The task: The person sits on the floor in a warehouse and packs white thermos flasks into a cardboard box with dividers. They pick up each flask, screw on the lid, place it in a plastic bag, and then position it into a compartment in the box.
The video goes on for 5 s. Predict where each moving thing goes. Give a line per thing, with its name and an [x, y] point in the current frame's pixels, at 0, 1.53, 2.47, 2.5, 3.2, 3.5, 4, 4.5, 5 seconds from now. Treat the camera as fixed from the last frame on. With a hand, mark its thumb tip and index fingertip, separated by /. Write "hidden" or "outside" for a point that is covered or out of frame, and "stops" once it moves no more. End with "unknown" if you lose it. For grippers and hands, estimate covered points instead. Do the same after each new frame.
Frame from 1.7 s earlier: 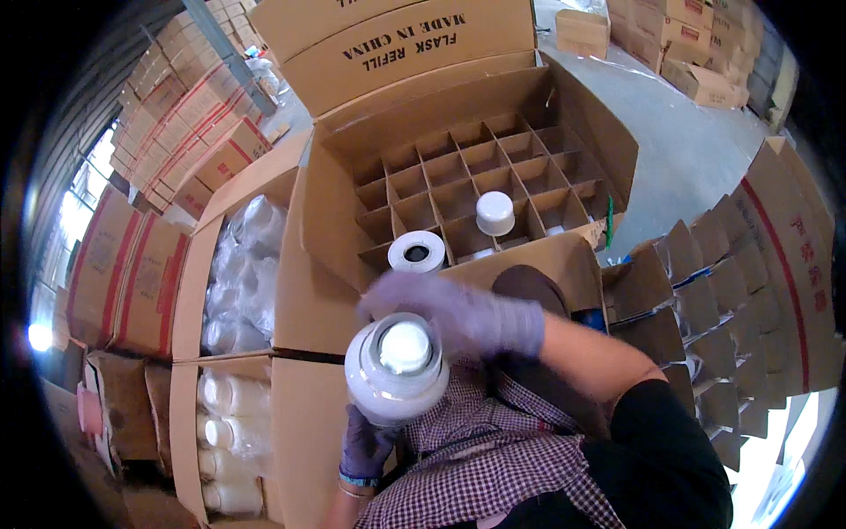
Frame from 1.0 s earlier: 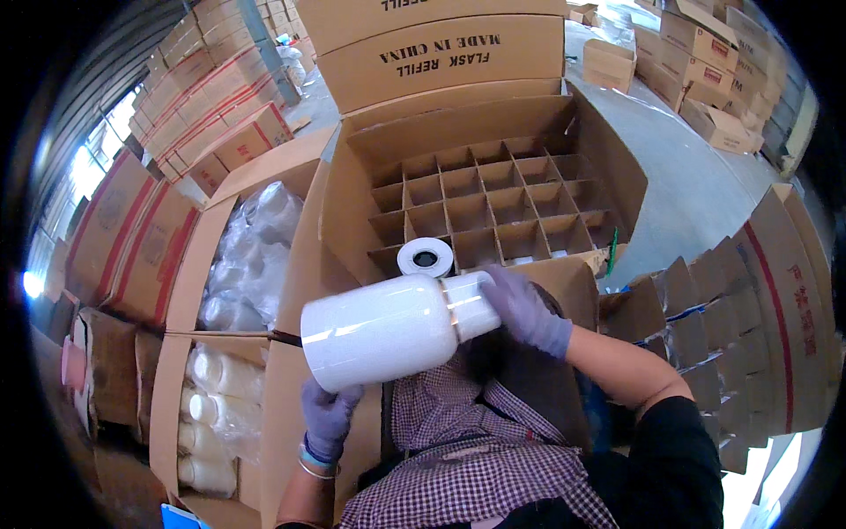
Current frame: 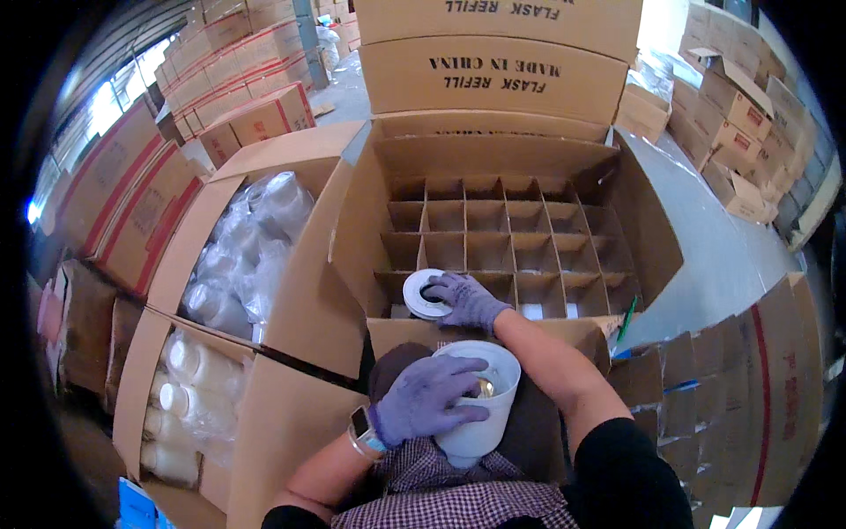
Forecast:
white thermos flask: [473, 401] [467, 421] stops
white round flask base with black plug: [428, 292] [378, 338] [393, 347] [398, 348] [396, 365] [405, 333] [386, 320] [399, 310] [433, 320]
left hand: [471, 409]/[469, 384] [411, 398]/[401, 336] [423, 405]/[386, 334] [425, 408]/[387, 336] [402, 402]/[406, 358] [410, 400]/[394, 339] [398, 386]/[386, 338] [401, 382]/[392, 340] [430, 385]/[412, 333]
right hand: [436, 316]/[429, 288] [429, 390]/[410, 320] [436, 364]/[418, 330] [433, 363]/[417, 332] [448, 393]/[404, 388] [435, 360]/[423, 302] [434, 357]/[435, 288] [447, 350]/[439, 288] [458, 336]/[462, 298]

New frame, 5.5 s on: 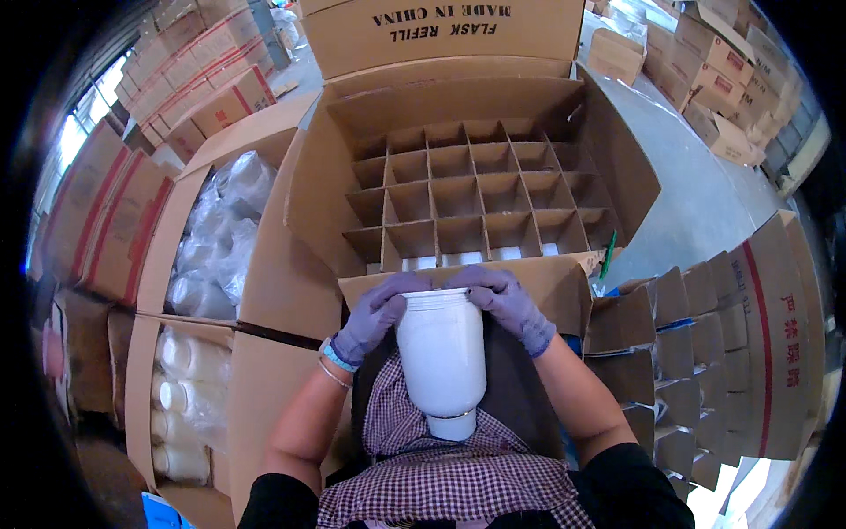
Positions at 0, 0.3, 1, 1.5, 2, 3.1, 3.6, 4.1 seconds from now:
white thermos flask: [442, 357] [439, 364] [428, 363] [463, 394] [482, 382] [456, 382] [443, 381] [474, 422]
white round flask base with black plug: [436, 292] [430, 307] [401, 304] [465, 319] [523, 332] [477, 344] [444, 340] [492, 410]
green two-pronged tool: [608, 255] [608, 255] [608, 255] [608, 255] [608, 255] hidden [623, 244] [515, 398]
left hand: [409, 307]/[422, 291] [392, 306]/[413, 313] [379, 302]/[373, 286] [460, 394]/[457, 351] [479, 425]/[465, 363] [409, 410]/[409, 369] [401, 396]/[408, 362] [418, 418]/[450, 368]
right hand: [466, 295]/[452, 287] [462, 307]/[447, 303] [456, 332]/[436, 299] [473, 423]/[435, 380] [489, 362]/[474, 317] [482, 315]/[466, 284] [612, 247]/[621, 251] [548, 429]/[534, 431]

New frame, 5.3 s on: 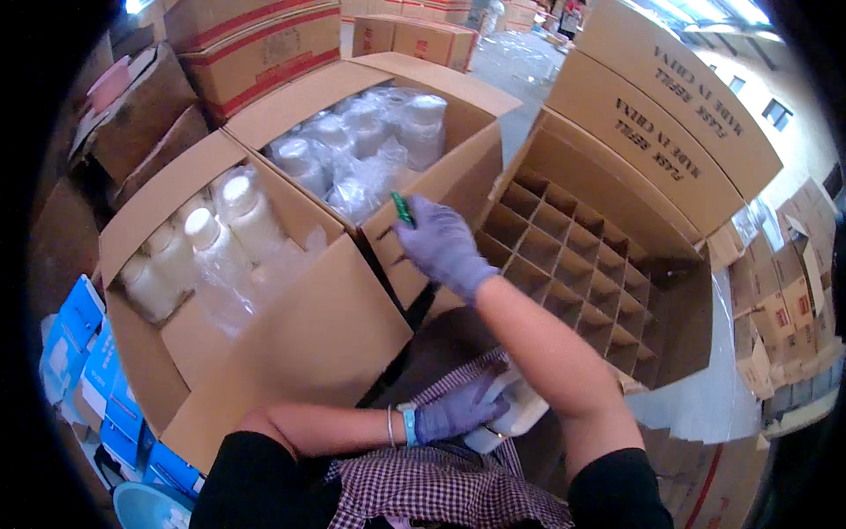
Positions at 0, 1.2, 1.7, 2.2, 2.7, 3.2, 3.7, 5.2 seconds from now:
white thermos flask: [513, 403] [531, 379] [534, 386] [534, 386] [534, 386] [558, 430] outside hidden
white cup lid: [484, 439] [491, 432] [501, 443] [501, 443] [501, 443] [571, 487] outside hidden
white round flask base with black plug: hidden [554, 338] [553, 341] [553, 341] [553, 341] [554, 367] outside hidden
green two-pronged tool: [403, 214] [358, 229] stops
clear plastic bag: [364, 183] [427, 89] [559, 217] [551, 241] [508, 346] [551, 396] outside hidden
left hand: [505, 408]/[506, 366] [407, 12]/[444, 41] [614, 167]/[563, 88] [530, 254]/[550, 249] [470, 412]/[477, 399] [556, 460]/[579, 452] outside [464, 283]/[473, 278]
right hand: [399, 222]/[412, 215] [549, 323]/[550, 282] [607, 248]/[610, 238] [583, 308]/[594, 301] [514, 433]/[516, 423] [533, 480]/[588, 466] outside [598, 375]/[607, 369]

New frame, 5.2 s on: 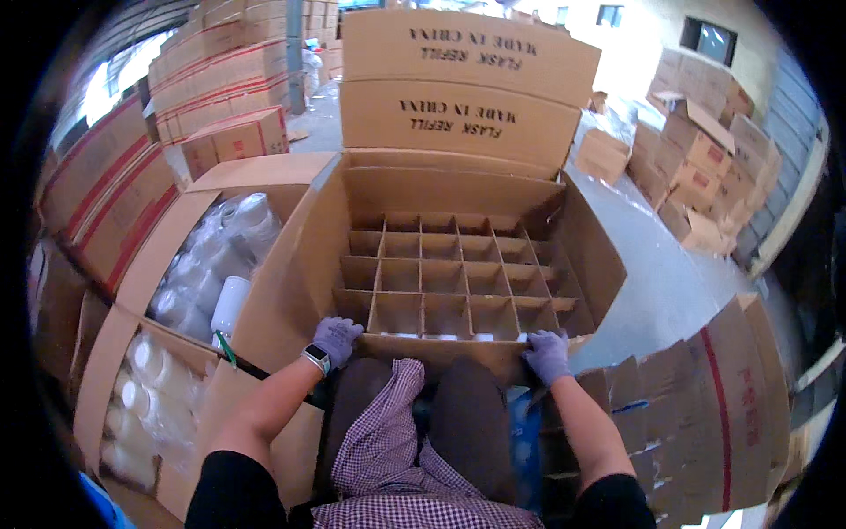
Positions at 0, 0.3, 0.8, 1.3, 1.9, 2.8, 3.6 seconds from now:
cardboard box with dividers: [456, 271] [467, 250] [456, 138] [166, 208] [149, 302] [180, 276] [145, 263]
left hand: [349, 344]/[354, 336] [347, 327]/[352, 320] [202, 347]/[163, 316] [188, 408]/[138, 380] [249, 442]/[217, 417] [89, 400]/[80, 371] unknown
right hand: [523, 355]/[529, 345] [561, 344]/[569, 334] [707, 287]/[718, 276] unknown

